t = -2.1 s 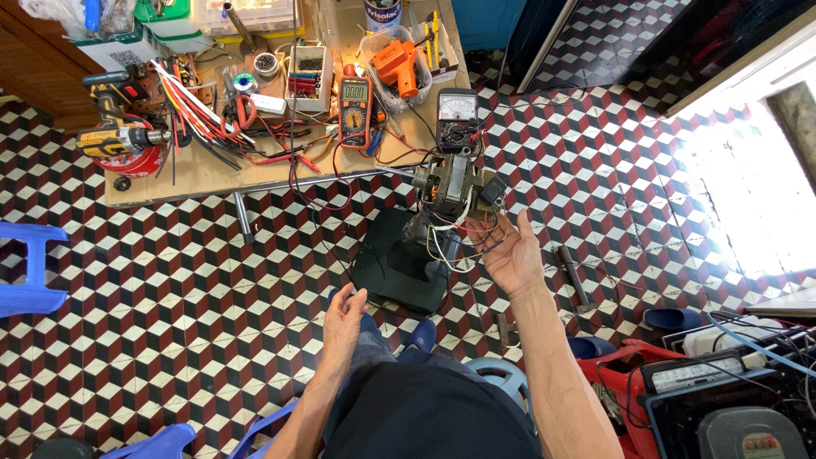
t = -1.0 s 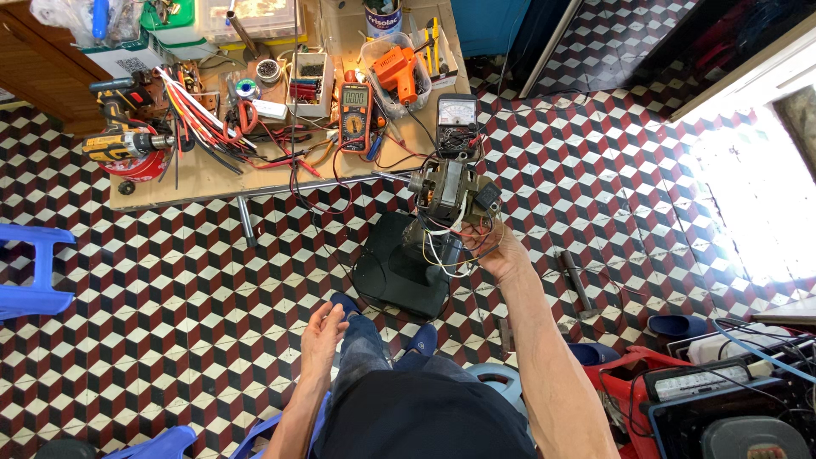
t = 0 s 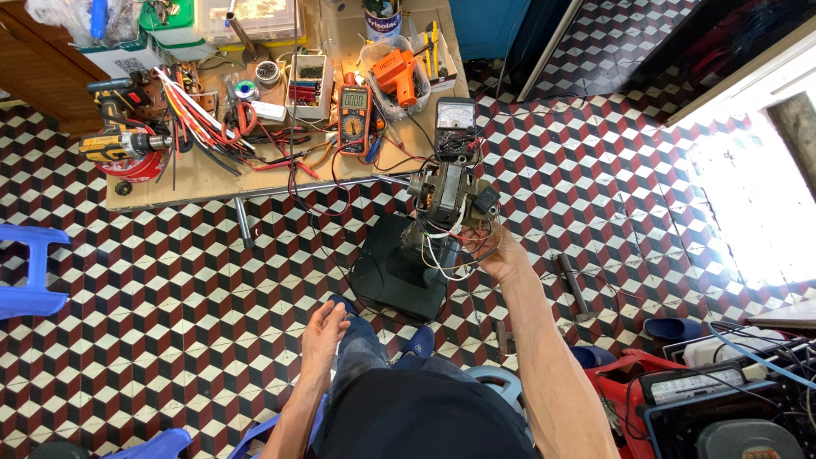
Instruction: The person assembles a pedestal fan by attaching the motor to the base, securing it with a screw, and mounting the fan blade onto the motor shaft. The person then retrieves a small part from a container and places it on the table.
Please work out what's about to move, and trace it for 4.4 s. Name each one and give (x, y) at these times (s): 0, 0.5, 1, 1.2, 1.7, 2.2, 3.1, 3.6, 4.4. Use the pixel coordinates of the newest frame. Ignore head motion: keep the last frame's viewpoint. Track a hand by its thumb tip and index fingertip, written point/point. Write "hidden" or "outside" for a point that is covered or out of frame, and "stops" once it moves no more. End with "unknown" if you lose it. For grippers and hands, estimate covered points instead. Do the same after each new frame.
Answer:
left hand: (341, 309)/(332, 304) (342, 309)/(332, 303) (340, 308)/(332, 302) (341, 307)/(332, 302) (341, 303)/(334, 300) (349, 299)/(341, 296) (352, 301)/(342, 298) (340, 306)/(335, 303) (300, 342)/(294, 340)

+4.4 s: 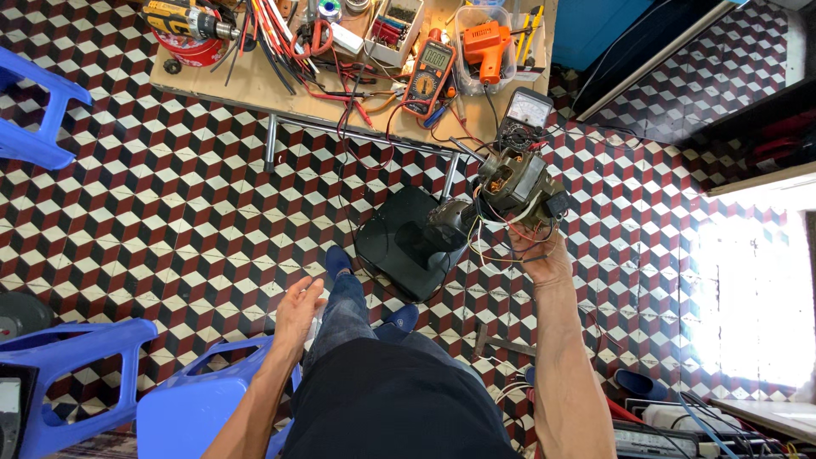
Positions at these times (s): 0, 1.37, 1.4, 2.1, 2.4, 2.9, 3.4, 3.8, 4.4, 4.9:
fan motor with shaft and loose wires: (516, 182) (515, 185) (514, 185) (509, 184) (507, 187) (497, 181) (500, 180) stops
left hand: (319, 284)/(310, 280) (339, 277)/(330, 271) (339, 277)/(331, 271) (339, 277)/(330, 272) (341, 278)/(334, 273) (347, 275)/(336, 268) (352, 278)/(341, 270) stops

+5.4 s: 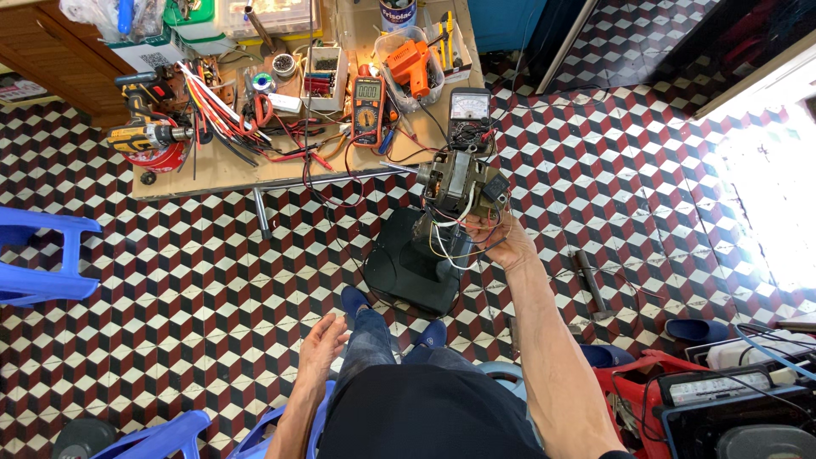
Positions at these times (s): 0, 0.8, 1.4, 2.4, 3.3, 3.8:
left hand: (341, 323)/(332, 317) (343, 322)/(336, 317) (342, 322)/(336, 318) (336, 325)/(330, 320) (339, 269)/(344, 288) (345, 184)/(349, 192)
right hand: (489, 215)/(488, 199) (491, 214)/(488, 207) (491, 209)/(490, 207) (487, 212)/(488, 213) (524, 276)/(517, 273) (438, 313)/(446, 311)

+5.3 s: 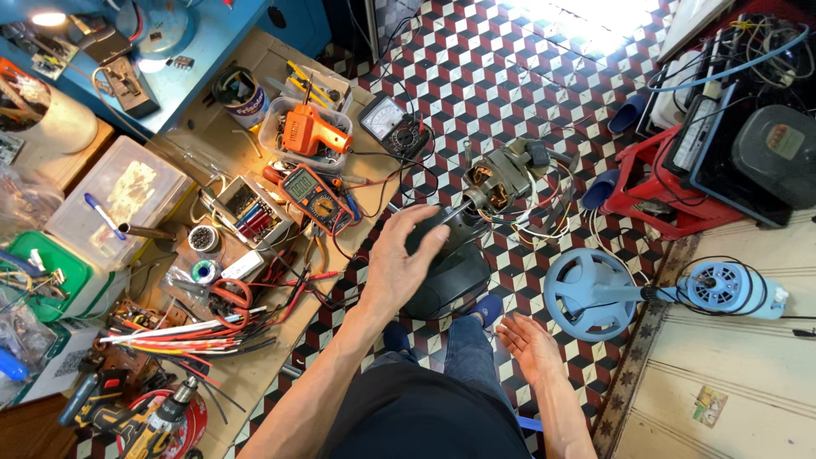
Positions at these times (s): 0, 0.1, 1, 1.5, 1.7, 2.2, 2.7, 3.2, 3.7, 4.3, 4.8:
left hand: (443, 232)/(433, 210) (459, 242)/(444, 209) (453, 216)/(447, 207) (459, 222)/(453, 212) (460, 224)/(454, 215) (452, 219)/(445, 210) (435, 274)/(435, 267) (451, 264)/(436, 247) (444, 256)/(428, 237) (442, 250)/(427, 234) (443, 252)/(432, 241)
right hand: (520, 318)/(516, 316) (523, 319)/(519, 318) (524, 325)/(516, 323) (520, 324)/(517, 324) (522, 326)/(518, 325) (522, 328)/(516, 326) (497, 340)/(494, 333) (489, 345)/(487, 344) (491, 339)/(489, 338) (488, 339)/(487, 339) (498, 344)/(498, 345)

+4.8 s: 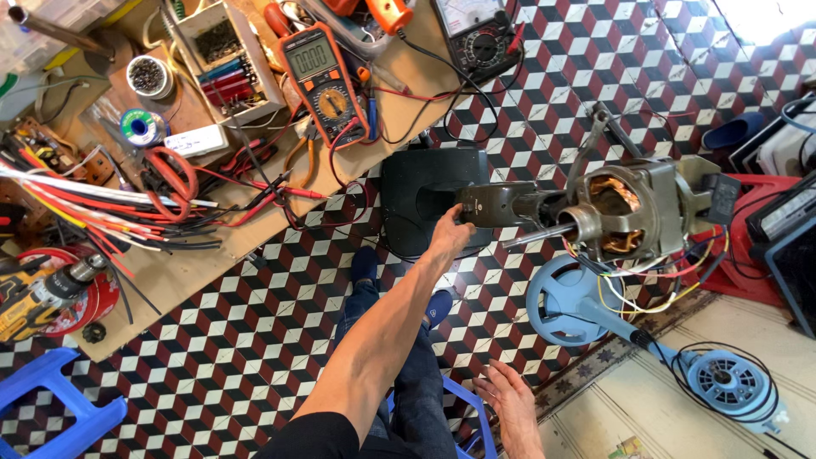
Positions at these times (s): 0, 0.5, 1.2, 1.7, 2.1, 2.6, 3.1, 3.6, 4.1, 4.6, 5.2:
fan motor with shaft and loose wires: (634, 210) (634, 210) (634, 210) (576, 209) (571, 193) (583, 201) (589, 221) (614, 247) (623, 238) (613, 237) (592, 214)
left hand: (471, 231)/(463, 208) (477, 225)/(468, 207) (470, 272)/(471, 250) (495, 272)/(480, 264) (486, 244)/(469, 245) (496, 258)/(480, 256) (526, 282)/(518, 272) (503, 313)/(491, 297) (494, 294)/(481, 273) (489, 309)/(483, 273) (438, 270)/(444, 272)
right hand: (493, 369)/(490, 363) (493, 372)/(489, 367) (519, 384)/(514, 372) (526, 368)/(521, 354) (529, 375)/(525, 362) (530, 378)/(527, 365) (530, 380)/(528, 366) (529, 377)/(525, 362) (528, 383)/(522, 368) (522, 382)/(517, 367) (519, 383)/(514, 367)

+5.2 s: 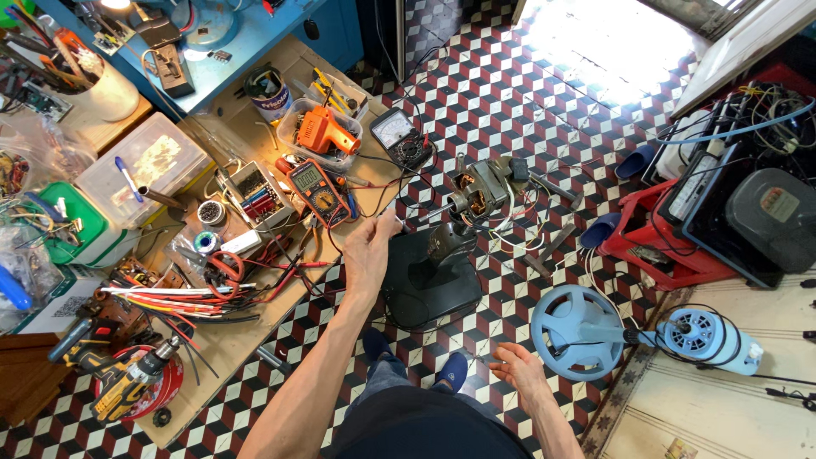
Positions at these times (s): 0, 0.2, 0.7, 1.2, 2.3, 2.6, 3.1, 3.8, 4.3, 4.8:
left hand: (389, 216)/(397, 226) (393, 236)/(395, 227) (385, 255)/(388, 249) (389, 285)/(396, 293) (430, 267)/(431, 247) (426, 276)/(427, 267) (428, 303)/(435, 313) (553, 340)/(547, 315) (425, 332)/(436, 348) (414, 344)/(422, 341)
right hand: (502, 349)/(499, 346) (495, 345)/(492, 342) (474, 338)/(471, 335) (470, 345)/(466, 341) (480, 355)/(479, 357) (488, 361)/(485, 362) (494, 329)/(494, 343) (600, 325)/(558, 302) (553, 348)/(520, 342) (515, 349)/(484, 352)

